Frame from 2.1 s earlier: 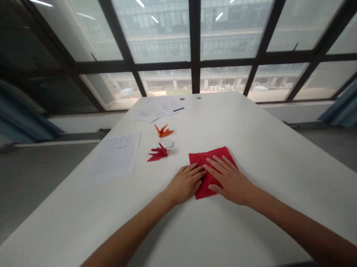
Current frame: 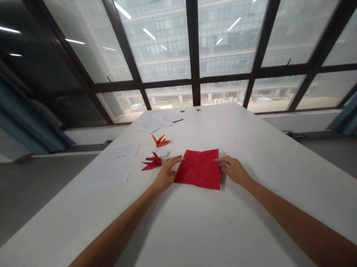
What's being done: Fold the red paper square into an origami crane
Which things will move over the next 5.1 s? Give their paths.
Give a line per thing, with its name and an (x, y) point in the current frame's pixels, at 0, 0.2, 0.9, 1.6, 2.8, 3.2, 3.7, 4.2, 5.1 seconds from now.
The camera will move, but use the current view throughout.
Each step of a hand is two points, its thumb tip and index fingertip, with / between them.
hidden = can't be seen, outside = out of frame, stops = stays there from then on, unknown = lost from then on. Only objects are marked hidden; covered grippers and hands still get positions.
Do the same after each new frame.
red square origami paper sheet: (199, 168) (205, 175) (205, 184) (208, 178) (198, 169) (202, 166) (199, 168) stops
left hand: (173, 172)/(184, 159) (181, 171)/(183, 155) (186, 165)/(182, 150) (191, 189)/(204, 177) (180, 162)/(186, 163) (178, 164)/(182, 157) (184, 170)/(177, 149) (189, 175)/(192, 172) (194, 180)/(196, 179)
right hand: (222, 167)/(214, 162) (221, 161)/(217, 160) (220, 168)/(224, 154) (207, 184)/(212, 167) (217, 175)/(215, 179) (222, 166)/(220, 164) (220, 173)/(208, 169) (215, 178)/(208, 169) (216, 173)/(211, 169)

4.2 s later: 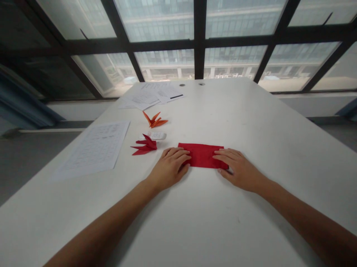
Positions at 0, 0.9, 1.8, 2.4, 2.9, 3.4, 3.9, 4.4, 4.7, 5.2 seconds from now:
red square origami paper sheet: (201, 156) (199, 158) (209, 163) (209, 161) (206, 162) (194, 162) (198, 164) (203, 164) (204, 167) (211, 160)
left hand: (189, 164)/(192, 160) (195, 171)/(197, 168) (205, 186)/(209, 172) (201, 183)/(207, 170) (211, 194)/(208, 168) (187, 159)/(184, 158) (190, 165)/(194, 156) (191, 165)/(189, 147) (188, 161)/(186, 146) (203, 185)/(210, 176)
right hand: (219, 169)/(212, 158) (223, 163)/(216, 158) (233, 152)/(237, 146) (229, 158)/(231, 149) (223, 163)/(226, 145) (206, 194)/(197, 176) (208, 192)/(198, 178) (208, 186)/(204, 171) (209, 181)/(207, 173) (221, 163)/(222, 158)

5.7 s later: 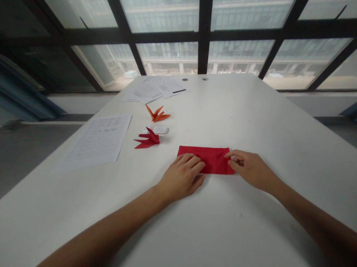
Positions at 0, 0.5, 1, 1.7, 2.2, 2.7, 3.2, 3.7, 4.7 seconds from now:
red square origami paper sheet: (205, 160) (201, 159) (203, 162) (196, 156) (209, 156) (213, 161) (208, 161) (203, 161) (206, 164)
left hand: (204, 176)/(206, 168) (207, 178)/(204, 171) (208, 178)/(207, 174) (199, 167)/(206, 158) (198, 158)/(198, 150) (197, 167)/(202, 160) (198, 174)/(207, 163) (202, 177)/(201, 166) (202, 174)/(208, 167)
right hand: (231, 162)/(224, 158) (224, 166)/(218, 166) (215, 169)/(213, 161) (221, 160)/(222, 143) (224, 157)/(220, 145) (226, 154)/(227, 146) (227, 166)/(216, 162) (222, 165)/(215, 166) (218, 170)/(215, 170)

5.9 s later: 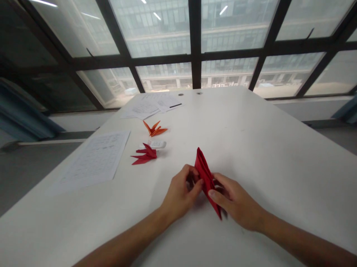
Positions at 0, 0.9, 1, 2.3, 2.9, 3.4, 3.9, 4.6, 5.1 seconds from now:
red square origami paper sheet: (207, 182) (206, 185) (206, 184) (211, 187) (208, 176) (207, 170) (212, 187) (214, 186) (215, 193)
left hand: (201, 179)/(197, 179) (199, 178)/(198, 177) (198, 178)/(197, 174) (198, 180)/(197, 167) (200, 178)/(196, 169) (195, 177)/(195, 164) (202, 187)/(207, 167) (206, 186)/(207, 169) (204, 191)/(211, 175)
right hand: (208, 190)/(200, 180) (214, 185)/(208, 180) (215, 183)/(210, 179) (221, 177)/(218, 165) (218, 174)/(220, 175) (222, 168)/(225, 169) (216, 184)/(207, 182) (220, 178)/(218, 182) (221, 175)/(216, 169)

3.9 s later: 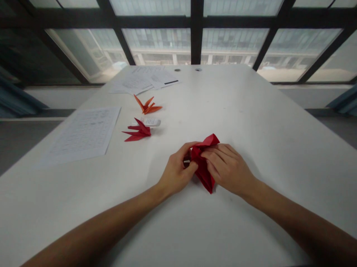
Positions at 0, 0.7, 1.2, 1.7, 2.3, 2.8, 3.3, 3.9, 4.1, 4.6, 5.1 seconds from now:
red square origami paper sheet: (205, 162) (207, 162) (207, 167) (209, 167) (202, 163) (201, 160) (197, 163) stops
left hand: (195, 163)/(201, 144) (199, 162)/(202, 146) (197, 166)/(205, 152) (197, 168)/(206, 152) (191, 157)/(191, 146) (186, 160)/(195, 155) (190, 156)/(192, 156) (192, 168)/(201, 162) (194, 173)/(202, 158) (196, 171)/(199, 149) (198, 174)/(195, 152)
right hand: (210, 160)/(200, 158) (213, 154)/(211, 158) (215, 152)/(211, 146) (213, 150)/(215, 141) (217, 151)/(212, 149) (217, 155)/(210, 158) (210, 167)/(203, 165) (207, 170)/(206, 168) (208, 166)/(202, 158) (214, 157)/(204, 149) (209, 157)/(211, 156)

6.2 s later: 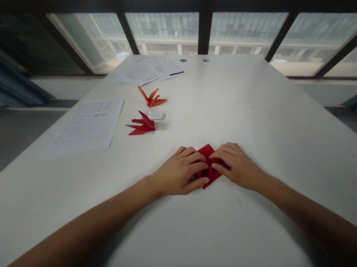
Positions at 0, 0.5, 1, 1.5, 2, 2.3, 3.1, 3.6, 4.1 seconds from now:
left hand: (208, 181)/(208, 171) (210, 183)/(211, 161) (197, 170)/(205, 161) (186, 158)/(201, 156) (191, 156)/(201, 158) (195, 157)/(205, 157) (203, 160)/(205, 153) (204, 160)/(208, 158) (204, 164)/(210, 155)
right hand: (214, 165)/(212, 162) (211, 165)/(210, 156) (213, 163)/(207, 158) (217, 166)/(211, 161) (220, 166)/(213, 164) (219, 165)/(212, 164) (206, 174)/(208, 163) (208, 171)/(207, 167) (213, 163)/(212, 159)

